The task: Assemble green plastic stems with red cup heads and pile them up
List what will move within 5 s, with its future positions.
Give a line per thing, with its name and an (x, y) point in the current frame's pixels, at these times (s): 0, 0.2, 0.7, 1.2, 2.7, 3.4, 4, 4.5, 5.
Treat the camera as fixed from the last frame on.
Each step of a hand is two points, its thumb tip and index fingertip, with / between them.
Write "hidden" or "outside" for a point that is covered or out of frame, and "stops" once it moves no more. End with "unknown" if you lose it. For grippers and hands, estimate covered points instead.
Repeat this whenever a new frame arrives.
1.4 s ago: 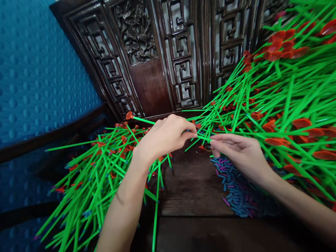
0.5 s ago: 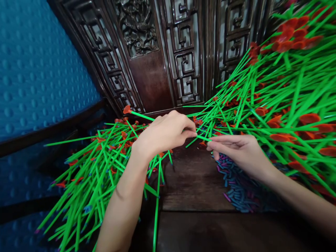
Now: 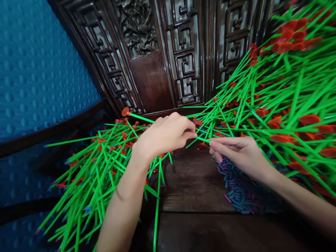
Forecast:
green stem with red cup head: (168, 127) (169, 129) (171, 136) (165, 131) (197, 113) (207, 141) (205, 142) (207, 142) (194, 136)
small blue end cap: (210, 141) (211, 140) (211, 159) (213, 140) (210, 164) (204, 172) (202, 172) (202, 175) (203, 184)
left hand: (194, 135)/(192, 141) (195, 135)/(191, 141) (192, 148)/(195, 153) (193, 133)/(189, 142) (211, 107)/(213, 79) (225, 128)/(219, 119) (223, 128)/(211, 122) (218, 133)/(228, 113) (192, 109)/(196, 89)
right hand: (209, 144)/(209, 151) (209, 142)/(209, 140) (207, 156)/(202, 152) (211, 144)/(211, 145) (201, 170)/(210, 169) (196, 175)/(202, 175) (196, 176)/(201, 176) (198, 178)/(196, 173) (200, 194)/(189, 174)

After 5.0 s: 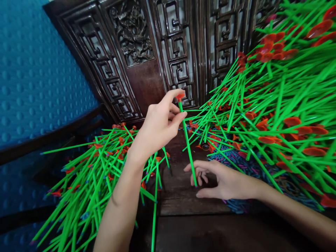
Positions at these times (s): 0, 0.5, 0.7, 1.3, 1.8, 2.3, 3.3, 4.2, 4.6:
green stem with red cup head: (187, 140) (174, 142) (152, 145) hidden hidden hidden hidden hidden hidden
green stem with red cup head: hidden hidden hidden hidden hidden hidden (174, 86) (158, 128) (160, 128)
small blue end cap: (196, 185) (178, 186) hidden hidden hidden hidden hidden hidden hidden
left hand: (185, 115)/(188, 96) (174, 115)/(177, 93) (152, 128)/(155, 118) (173, 139)/(175, 135) (186, 152)/(188, 152) (188, 119)/(194, 117) (170, 96)/(196, 71) (197, 141)/(199, 142) (196, 146)/(198, 146)
right hand: (195, 196)/(185, 177) (194, 191)/(185, 173) (193, 184)/(187, 172) (193, 177)/(190, 175) (193, 176)/(192, 177) (194, 175)/(195, 178) (210, 159)/(208, 162) (199, 157)/(199, 154) (203, 149)/(202, 150)

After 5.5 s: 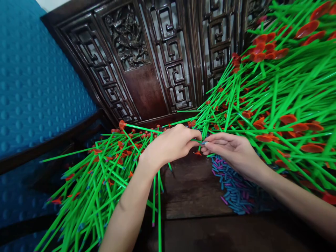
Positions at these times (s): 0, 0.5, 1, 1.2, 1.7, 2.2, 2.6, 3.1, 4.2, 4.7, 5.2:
green stem with red cup head: (163, 134) (164, 136) (163, 137) (163, 135) (163, 135) (163, 138) (163, 138) (170, 133) (172, 132) (170, 134) (170, 128)
small blue end cap: (203, 144) (205, 141) (203, 142) (203, 143) (203, 145) (203, 147) (203, 149) (205, 147) (209, 143) (208, 144) (205, 156)
left hand: (198, 144)/(200, 145) (197, 141)/(201, 144) (198, 143)/(201, 145) (198, 144)/(201, 145) (198, 145)/(202, 148) (197, 146)/(201, 153) (196, 149)/(197, 151) (200, 145)/(203, 149) (200, 142)/(203, 147) (200, 144)/(203, 150) (204, 155)/(201, 155)
right hand: (206, 146)/(205, 142) (207, 145)/(207, 141) (206, 148)/(206, 144) (206, 148)/(205, 144) (205, 151)/(204, 148) (205, 152)/(201, 151) (207, 154)/(200, 155) (207, 150)/(205, 154) (212, 146)/(211, 148) (214, 150)/(206, 150) (206, 159)/(206, 152)

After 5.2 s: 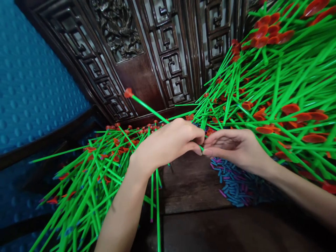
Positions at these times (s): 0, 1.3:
green stem with red cup head: (165, 122) (201, 134)
small blue end cap: (203, 150) (193, 168)
left hand: (201, 149)/(199, 150) (215, 114)/(208, 119)
right hand: (204, 153)/(204, 146) (193, 161)/(196, 163)

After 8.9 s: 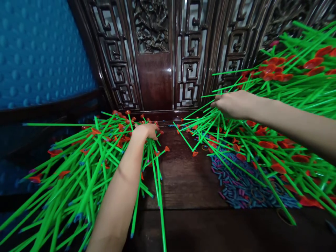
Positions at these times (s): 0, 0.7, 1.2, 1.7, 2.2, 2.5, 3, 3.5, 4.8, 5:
green stem with red cup head: hidden hidden (257, 102) (222, 75) (196, 107) (207, 82) (185, 90) (177, 90) (204, 87) (201, 93)
small blue end cap: hidden hidden hidden hidden hidden hidden hidden (257, 77) (199, 87) (203, 89)
left hand: (157, 140)/(159, 129) (170, 133)/(173, 120) (216, 99)/(212, 112) (208, 89)/(204, 88) (198, 105)/(209, 103) (213, 96)/(206, 102) (213, 87)/(212, 84) (206, 91)/(214, 86) (206, 90)/(211, 90) (211, 92)/(217, 91)

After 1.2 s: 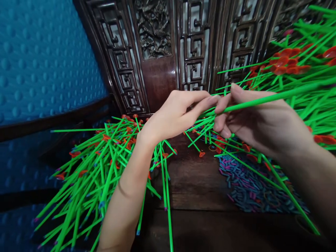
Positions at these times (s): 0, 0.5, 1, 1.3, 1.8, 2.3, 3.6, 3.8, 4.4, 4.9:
green stem with red cup head: (257, 102) (221, 77) (198, 109) (207, 84) (184, 94) (177, 94) (203, 89) (202, 95) (267, 41) hidden
small blue end cap: hidden hidden hidden hidden hidden (256, 77) (199, 90) (202, 91) hidden hidden
left hand: (216, 101)/(213, 114) (207, 91)/(204, 90) (200, 106)/(211, 104) (213, 97)/(208, 104) (212, 89)/(212, 85) (205, 93)/(214, 87) (205, 92)/(211, 91) (211, 94)/(217, 93) (224, 91)/(262, 46) (222, 90)/(239, 60)
right hand: (227, 86)/(211, 113) (206, 145)/(207, 148) (230, 168)/(224, 172) (226, 170)/(213, 165) (223, 116)/(218, 124) (253, 82)/(248, 79) (202, 139)/(201, 141) (207, 114)/(205, 104) (250, 61)/(252, 57) (233, 130)/(227, 123)

